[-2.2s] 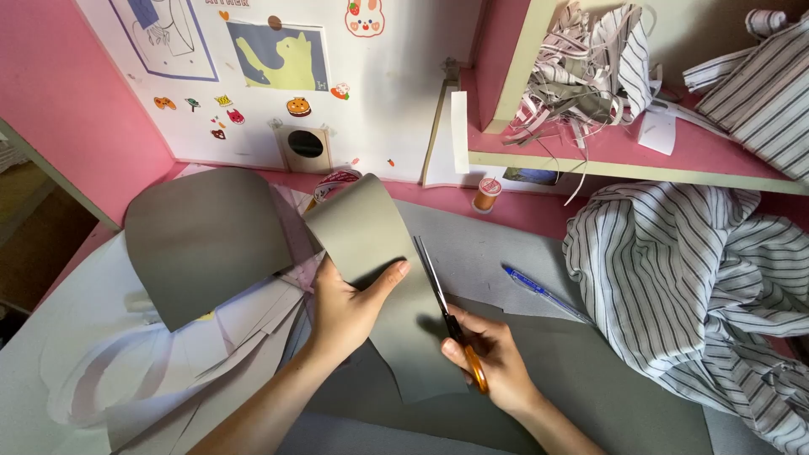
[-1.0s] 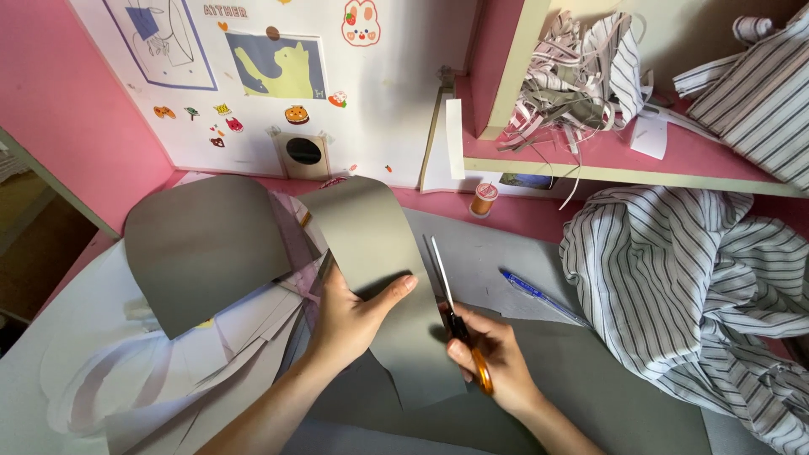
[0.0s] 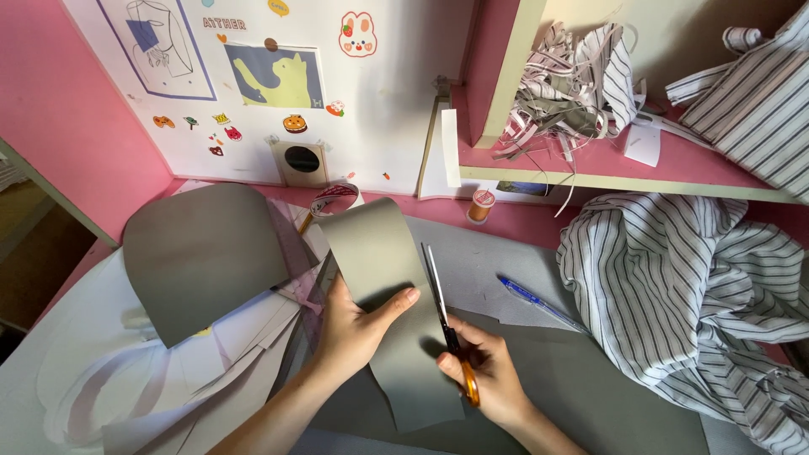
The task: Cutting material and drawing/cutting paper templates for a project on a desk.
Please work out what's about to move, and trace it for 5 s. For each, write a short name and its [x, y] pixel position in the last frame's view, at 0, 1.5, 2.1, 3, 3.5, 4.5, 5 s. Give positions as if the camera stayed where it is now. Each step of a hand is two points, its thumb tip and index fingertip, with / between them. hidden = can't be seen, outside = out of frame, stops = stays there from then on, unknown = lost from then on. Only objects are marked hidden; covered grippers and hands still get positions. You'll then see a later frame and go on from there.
grey rectangular fabric strip: [394, 293] [399, 301] [388, 308] [397, 322] [397, 323] [331, 282] [274, 300]
orange-handled scissors: [449, 331] [453, 337] [444, 343] [441, 336] [439, 335] [475, 307] [517, 280]
left hand: [413, 293]/[390, 263] [425, 304]/[407, 278] [387, 272]/[361, 252] [408, 288]/[392, 272] [407, 287]/[392, 274] [343, 233]/[323, 231] [315, 266]/[297, 198]
right hand: [442, 361]/[430, 316] [430, 359]/[431, 312] [422, 371]/[417, 341] [422, 363]/[424, 324] [419, 362]/[418, 325] [462, 324]/[456, 321] [494, 299]/[520, 280]

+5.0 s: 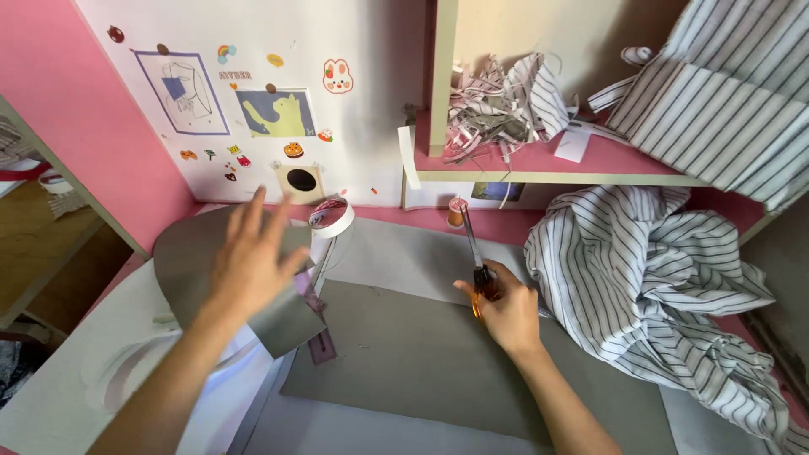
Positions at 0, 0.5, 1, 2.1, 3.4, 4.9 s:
grey rectangular fabric strip: [276, 297] [256, 284] [256, 284] [256, 284] [274, 289] [409, 313]
orange-handled scissors: [479, 268] [487, 269] [482, 272] [475, 276] [473, 286] hidden
left hand: [302, 255]/[287, 201] [375, 342]/[370, 316] [373, 322]/[370, 314] [352, 355]/[345, 353] [286, 280]/[244, 252] [379, 286]/[342, 297]
right hand: [459, 285]/[483, 269] [471, 280]/[489, 266] [467, 283]/[484, 269] [464, 290]/[478, 274] [453, 298]/[481, 272] [477, 318]/[459, 305]

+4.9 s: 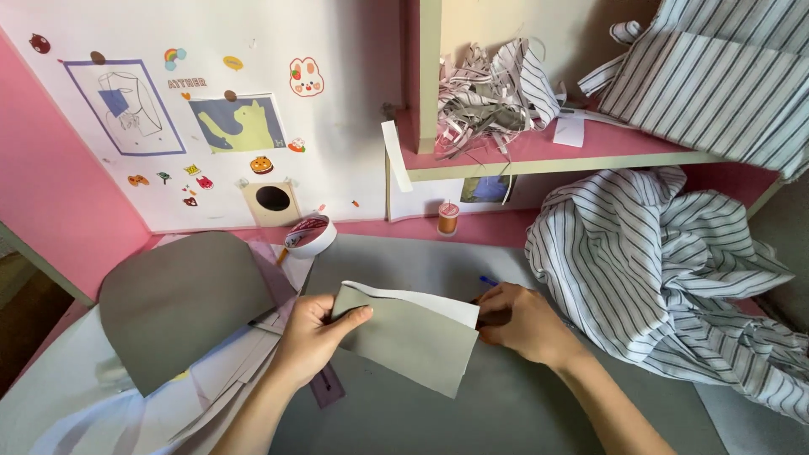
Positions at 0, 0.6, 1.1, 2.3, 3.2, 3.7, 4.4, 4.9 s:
grey rectangular fabric strip: [407, 339] [398, 311] [411, 317] [418, 320] [420, 319] [420, 319] [418, 314] [416, 313]
left hand: [371, 312]/[328, 330] [363, 294]/[322, 322] [379, 306]/[375, 307] [380, 310]/[370, 332] [375, 300]/[363, 335] [375, 303]/[371, 324] [355, 290]/[358, 286] [351, 289]/[357, 283]
right hand: [487, 335]/[465, 323] [470, 356]/[454, 331] [465, 310]/[469, 321] [469, 304]/[473, 301] [466, 300]/[464, 289] [468, 299]/[465, 289] [463, 298]/[461, 289] [469, 295]/[468, 287]

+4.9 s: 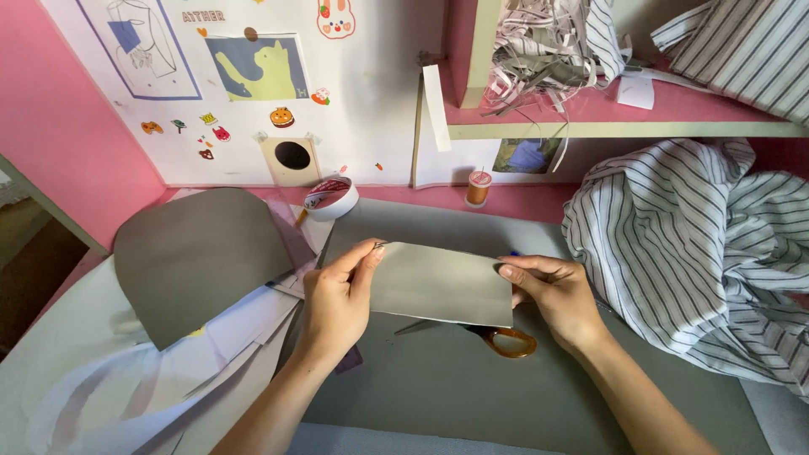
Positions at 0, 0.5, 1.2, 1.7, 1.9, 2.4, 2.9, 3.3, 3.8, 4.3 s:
grey rectangular fabric strip: [441, 284] [465, 263] [466, 265] [479, 268] [476, 264] [508, 244] [492, 248] [493, 249] [489, 250] [499, 254]
arch-shaped striped panel with grey back: [200, 260] [200, 260] [196, 258] [363, 334] [386, 386] [375, 370] stops
left hand: [374, 254]/[381, 249] [327, 255]/[344, 263] [170, 269]/[90, 240] [448, 400]/[445, 286] [383, 292]/[384, 246] [356, 302]/[347, 284] [299, 322]/[307, 318] [155, 244]/[170, 231] [310, 332]/[308, 331] [177, 252]/[163, 211]
right hand: [501, 269]/[499, 260] [523, 259]/[521, 252] [522, 265]/[518, 260] [523, 262]/[518, 258] [528, 261]/[523, 254] [562, 237]/[557, 235] [548, 244]/[547, 246] [548, 245]/[545, 245] [547, 246]/[541, 257] [563, 246]/[558, 242]

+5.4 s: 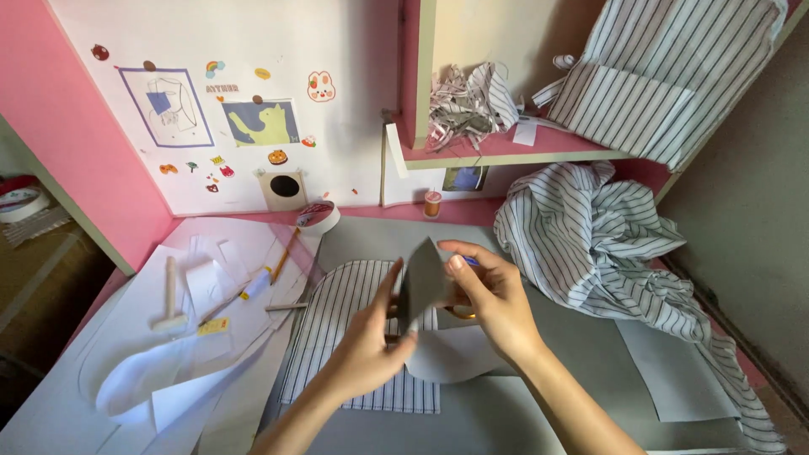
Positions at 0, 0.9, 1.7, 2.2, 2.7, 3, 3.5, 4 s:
grey rectangular fabric strip: [430, 303] [337, 383] [331, 435] [337, 434] [334, 431] [336, 432] [333, 432] [333, 422]
left hand: [415, 333]/[400, 259] [251, 371]/[234, 315] [237, 440]/[255, 364] [233, 438]/[260, 376] [232, 421]/[252, 388] outside/[335, 415] outside/[337, 427] [312, 440]/[331, 421]
right hand: [455, 260]/[438, 249] [429, 440]/[425, 391] outside/[412, 447] outside/[419, 452] outside outside/[423, 454] [435, 450]/[427, 444] [439, 442]/[434, 431]

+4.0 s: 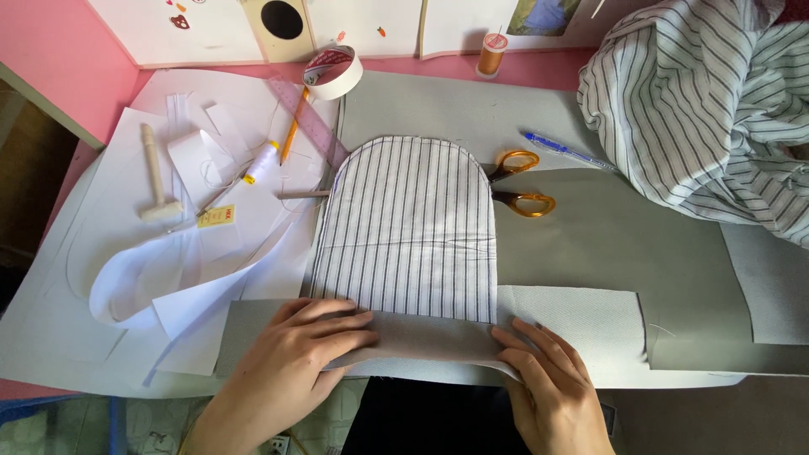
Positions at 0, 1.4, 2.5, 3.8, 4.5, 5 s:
grey rectangular fabric strip: [379, 339] [383, 276] stops
left hand: [356, 357]/[377, 338] [351, 274]/[309, 240] [301, 271]/[307, 244] [297, 268]/[306, 240] [298, 264]/[307, 238] [299, 247]/[316, 237]
right hand: [508, 366]/[502, 355] [524, 289]/[528, 286] [521, 297]/[529, 293] [516, 303]/[522, 271] [483, 330]/[506, 279] [483, 328]/[495, 290]

